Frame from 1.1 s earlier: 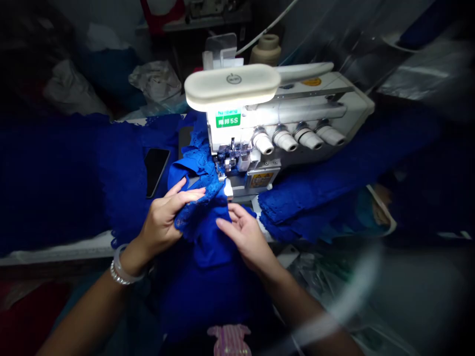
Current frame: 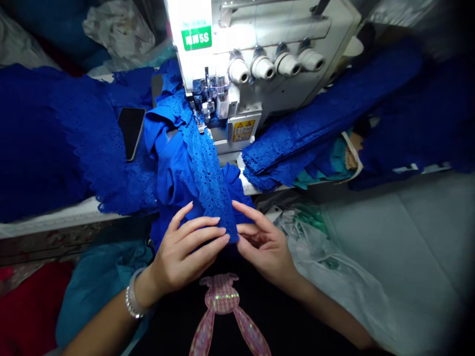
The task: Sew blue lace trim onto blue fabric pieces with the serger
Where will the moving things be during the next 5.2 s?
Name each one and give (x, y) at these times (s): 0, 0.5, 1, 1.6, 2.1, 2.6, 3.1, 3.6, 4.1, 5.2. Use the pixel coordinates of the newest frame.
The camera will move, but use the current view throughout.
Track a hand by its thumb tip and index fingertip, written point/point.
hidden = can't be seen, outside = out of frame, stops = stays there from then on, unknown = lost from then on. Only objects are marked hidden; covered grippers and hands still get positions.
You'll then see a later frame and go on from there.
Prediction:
blue fabric piece: (174, 168) (172, 166) (171, 141) (171, 128) (161, 102) (166, 89) (171, 74) stops
blue lace strip: (207, 173) (206, 169) (200, 179) (196, 155) (178, 106) hidden hidden hidden hidden hidden
blue fabric piece: hidden hidden hidden hidden (198, 211) (198, 211) (192, 212) (187, 210) (186, 207) (194, 200)
left hand: (215, 244)/(228, 239) (214, 246)/(227, 241) (193, 158)/(204, 149) (186, 150)/(200, 142) (163, 137)/(193, 134) unknown
right hand: (231, 237)/(228, 204) (234, 237)/(220, 225) (227, 256)/(207, 251) (216, 198)/(200, 189) (206, 147)/(198, 137) (190, 191)/(194, 187) (192, 197)/(194, 185) (188, 222)/(202, 225) (199, 188)/(198, 175) (212, 156)/(227, 157)

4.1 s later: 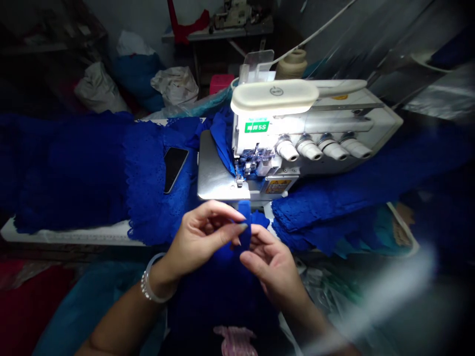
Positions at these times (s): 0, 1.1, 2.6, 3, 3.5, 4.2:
blue fabric piece: (223, 267) (233, 261) (230, 258) (231, 259) (245, 250) (225, 243)
left hand: (240, 226)/(240, 218) (243, 220)/(249, 219) (232, 211)/(243, 196) (237, 209)/(244, 192) (224, 222)/(235, 203) (276, 245)/(285, 231)
right hand: (242, 252)/(238, 233) (257, 221)/(270, 222) (239, 207)/(241, 208) (240, 207)/(247, 212) (279, 236)/(276, 235) (318, 220)/(309, 217)

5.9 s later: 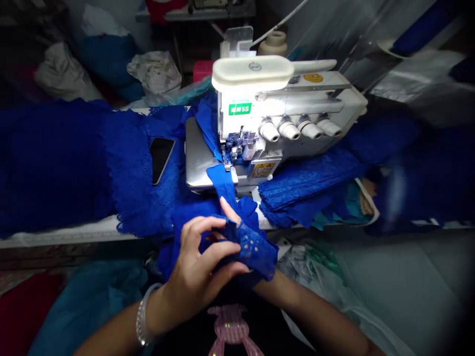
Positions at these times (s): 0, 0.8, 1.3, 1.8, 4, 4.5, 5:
blue lace strip: (252, 247) (259, 224) (248, 233) (232, 232) (217, 200) (140, 172) (171, 183)
left hand: (239, 260)/(234, 243) (209, 245)/(209, 247) (244, 233)/(241, 247) (225, 204)/(231, 206) (186, 137)/(198, 146) unknown

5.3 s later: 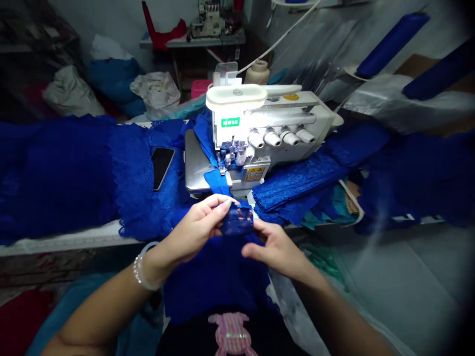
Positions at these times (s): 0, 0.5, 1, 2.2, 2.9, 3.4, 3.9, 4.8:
blue fabric piece: (215, 262) (215, 262) (215, 262) (210, 225) (207, 239) (198, 258) (196, 271) (189, 254)
blue lace strip: (237, 223) (226, 225) (223, 213) (226, 211) (224, 209) (216, 241) (214, 245) (211, 248)
left hand: (232, 202)/(234, 208) (223, 204)/(224, 203) (213, 172)/(215, 168) (216, 168)/(215, 170) (210, 251)/(208, 253) (188, 232)/(185, 233) (194, 227)/(188, 241) (216, 203)/(232, 194)
right hand: (235, 252)/(230, 231) (230, 230)/(228, 236) (225, 199)/(227, 204) (225, 200)/(222, 182) (243, 251)/(231, 233) (258, 282)/(245, 273) (247, 290)/(241, 282) outside

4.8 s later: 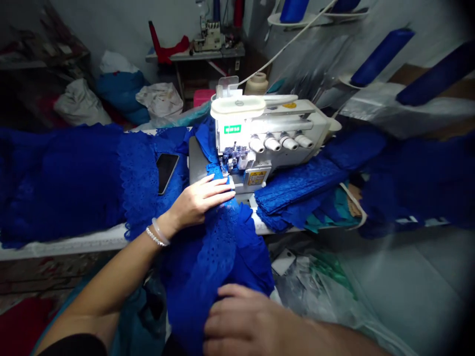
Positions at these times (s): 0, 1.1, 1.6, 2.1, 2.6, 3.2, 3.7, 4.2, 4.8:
blue fabric piece: (194, 252) (213, 191) (212, 186) (210, 176) (221, 203) (218, 213) (199, 195) (202, 207) (201, 202)
blue lace strip: (215, 247) (224, 188) (227, 189) (229, 188) (201, 185) (215, 183) (222, 208) (230, 221) (228, 216)
left hand: (220, 204)/(235, 196) (220, 220)/(237, 215) (222, 227)/(237, 222) (224, 223)/(236, 219) (205, 191)/(212, 183) (206, 199)/(222, 194) (220, 241)/(235, 233) (236, 287)/(248, 283) (234, 283)/(246, 277)
right hand: outside (228, 202)/(220, 193) (231, 198)/(220, 194) (232, 195)/(225, 195) (222, 207)/(219, 211) (232, 220)/(237, 226) (231, 257)/(231, 258) (242, 282)/(240, 260) (246, 281)/(236, 253)

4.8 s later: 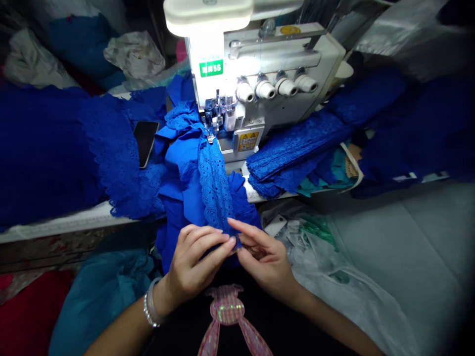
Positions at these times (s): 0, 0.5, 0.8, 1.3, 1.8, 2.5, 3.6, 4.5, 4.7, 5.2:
blue fabric piece: (183, 173) (179, 140) (181, 138) (181, 144) (177, 134) hidden (183, 92) stops
blue lace strip: (214, 185) (212, 188) (214, 184) (205, 155) (203, 147) hidden hidden hidden hidden hidden
blue fabric piece: hidden (188, 243) (188, 243) (188, 243) (188, 243) (188, 243) (210, 201) (207, 204) (202, 205) (207, 212)
left hand: (220, 250)/(232, 244) (207, 170)/(216, 154) (206, 165)/(217, 159) (178, 151)/(199, 151) (198, 161)/(212, 151) unknown
right hand: (233, 247)/(222, 222) (232, 265)/(210, 258) (227, 273)/(222, 251) (222, 191)/(208, 185) (225, 182)/(213, 176) (216, 188)/(212, 187) (205, 194)/(205, 195) (215, 166)/(221, 162) (211, 171)/(210, 154) (213, 167)/(219, 142)

